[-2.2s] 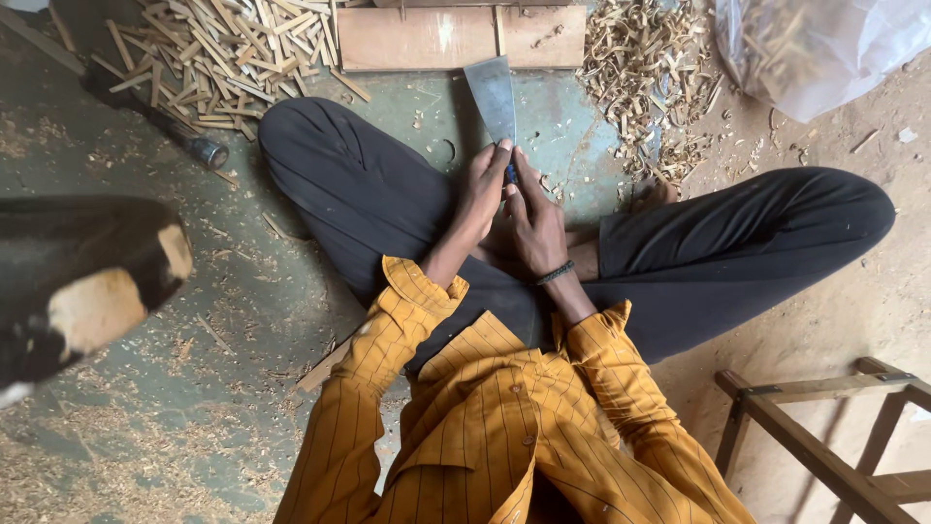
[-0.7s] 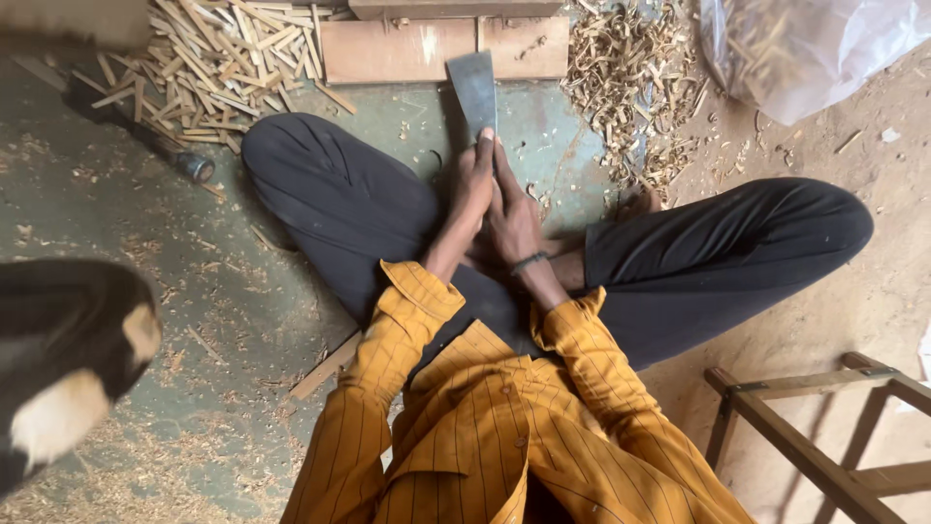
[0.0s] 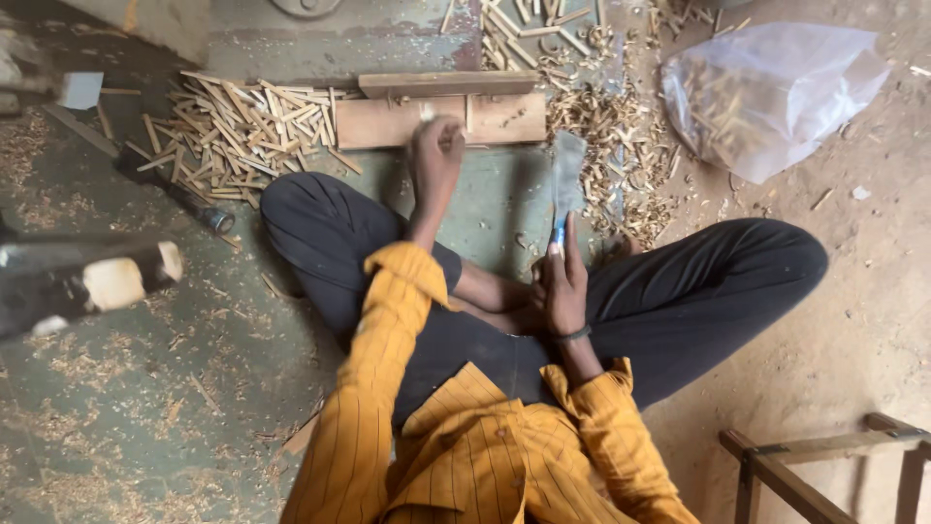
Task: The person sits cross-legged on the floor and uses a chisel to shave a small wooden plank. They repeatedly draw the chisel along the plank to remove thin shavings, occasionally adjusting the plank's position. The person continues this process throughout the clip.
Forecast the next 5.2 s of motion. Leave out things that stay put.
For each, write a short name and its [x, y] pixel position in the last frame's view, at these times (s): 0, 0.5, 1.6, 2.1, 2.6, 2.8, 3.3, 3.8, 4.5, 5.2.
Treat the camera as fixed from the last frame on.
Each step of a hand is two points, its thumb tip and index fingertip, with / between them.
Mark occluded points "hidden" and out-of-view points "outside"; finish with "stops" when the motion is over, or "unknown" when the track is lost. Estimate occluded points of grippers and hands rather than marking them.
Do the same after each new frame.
wide-bladed chisel with blue-collared handle: [564, 196] [549, 183] [542, 185] [536, 182] [536, 185] [535, 183] [540, 184] [538, 189] [540, 184] [484, 185]
thin wooden strip: [468, 114] [465, 104] [486, 102] [458, 105] [455, 100] [452, 99] [456, 99] [456, 100] [460, 109] [463, 112]
left hand: [460, 131]/[454, 130] [465, 103]/[461, 86] [484, 118]/[486, 105] [452, 115]/[452, 103] [455, 118]/[452, 97] [450, 125]/[450, 99] [449, 124]/[453, 104] [446, 118]/[451, 111] [451, 130]/[455, 122] [487, 203]/[503, 217]
right hand: [551, 246]/[570, 212] [536, 231]/[558, 198] [523, 232]/[554, 196] [519, 232]/[547, 197] [518, 231]/[546, 196] [518, 232]/[545, 197] [519, 232]/[548, 197] [518, 233]/[547, 201] [523, 241]/[547, 205] [492, 239]/[502, 201]

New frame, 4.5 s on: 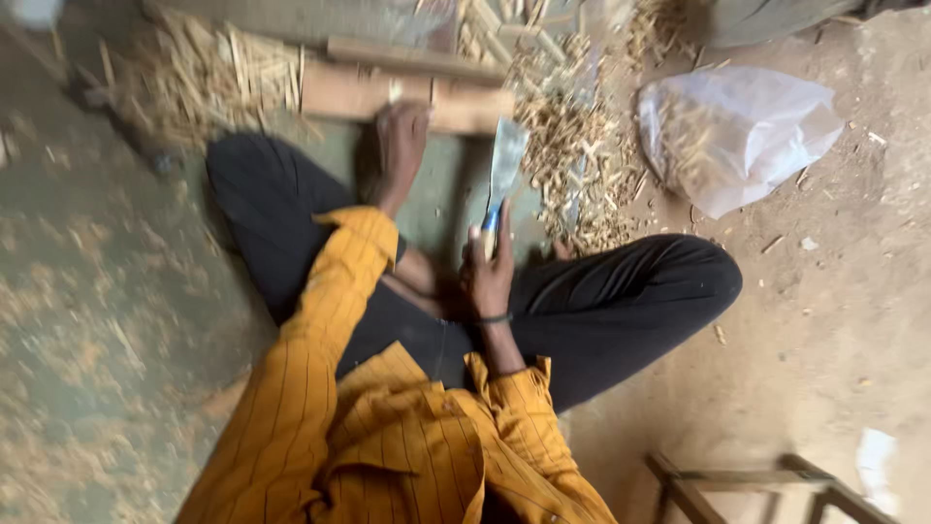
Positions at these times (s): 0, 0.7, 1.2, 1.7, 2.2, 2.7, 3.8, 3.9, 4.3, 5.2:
wide-bladed chisel with blue-collared handle: [500, 182] [447, 174] [440, 153] [435, 177] [434, 172] [440, 137] [473, 185] [464, 186] [438, 176] [458, 160]
left hand: [423, 115]/[428, 108] [448, 193]/[463, 210] [443, 163]/[450, 188] [444, 188]/[451, 216] [440, 184]/[444, 213] [434, 139]/[449, 162] [447, 105]/[433, 102] [431, 104]/[422, 99] [443, 192]/[459, 206] [455, 178]/[469, 199]
right hand: [475, 235]/[505, 204] [446, 229]/[462, 193] [437, 203]/[454, 169] [435, 223]/[448, 191] [437, 228]/[450, 193] [446, 198]/[449, 175] [465, 236]/[491, 206] [455, 237]/[485, 199] [439, 230]/[456, 194] [447, 225]/[467, 191]

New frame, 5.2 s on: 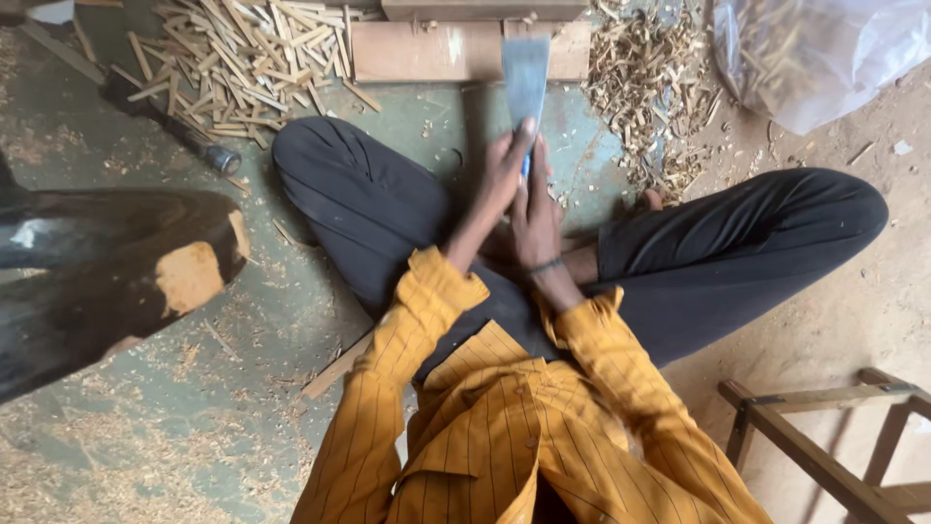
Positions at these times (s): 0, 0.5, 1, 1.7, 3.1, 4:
wide-bladed chisel with blue-collared handle: [525, 106] [504, 125] [499, 86] [724, 198] [894, 330] [634, 178]
thin wooden strip: [505, 29] [505, 29] hidden hidden hidden [701, 96]
left hand: [523, 127]/[537, 149] [510, 139]/[525, 159] [505, 92]/[516, 121] [604, 43]/[610, 31] [724, 92]/[739, 81] [658, 92]/[682, 55]
right hand: [519, 182]/[539, 142] [513, 189]/[526, 147] [508, 147]/[523, 107] [668, 250]/[648, 246] [793, 323]/[782, 314] [598, 251]/[576, 250]

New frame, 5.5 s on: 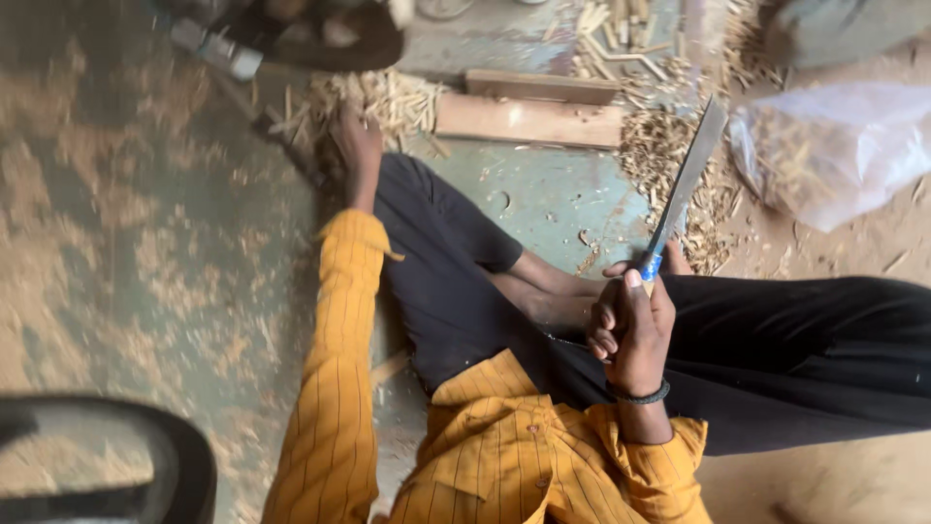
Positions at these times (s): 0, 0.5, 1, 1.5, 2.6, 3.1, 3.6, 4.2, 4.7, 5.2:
wide-bladed chisel with blue-collared handle: [672, 211] [908, 212] [884, 228] [869, 211] [537, 195] [538, 185] [555, 179] [536, 170] [555, 192] [534, 162]
left hand: [376, 111]/[349, 83] [550, 80]/[556, 62] unknown
right hand: [639, 273]/[611, 273] [819, 276]/[779, 262] [826, 275]/[788, 265] [823, 261]/[784, 254] [544, 244]/[555, 218] [544, 237]/[555, 212] [555, 231]/[568, 204] [538, 215]/[551, 181] [557, 231]/[573, 196] [540, 207]/[553, 184]

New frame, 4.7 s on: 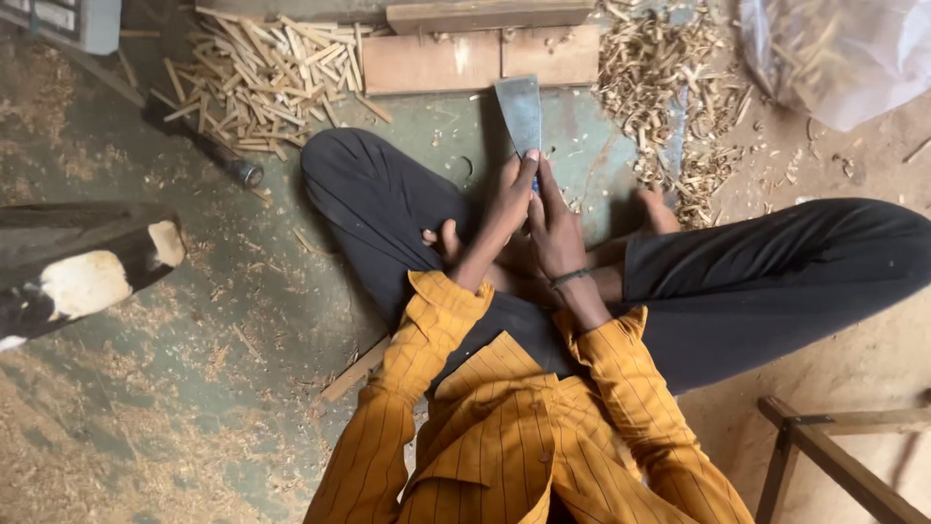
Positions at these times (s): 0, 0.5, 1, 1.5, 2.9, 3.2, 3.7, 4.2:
wide-bladed chisel with blue-collared handle: [525, 138] [497, 96] [578, 157] [579, 151] [511, 126] [514, 125] [510, 116] [504, 94]
left hand: [530, 150]/[544, 163] [509, 112]/[517, 139] [501, 97]/[496, 98] [507, 58]/[501, 38] [520, 141]/[533, 164] [523, 135]/[537, 164] [520, 127]/[533, 157] [513, 103]/[527, 135]
right hand: [530, 193]/[545, 151] [510, 158]/[522, 123] [577, 213]/[584, 181] [574, 207]/[585, 176] [524, 201]/[536, 147] [524, 199]/[538, 153] [517, 199]/[532, 148] [510, 159]/[522, 118]

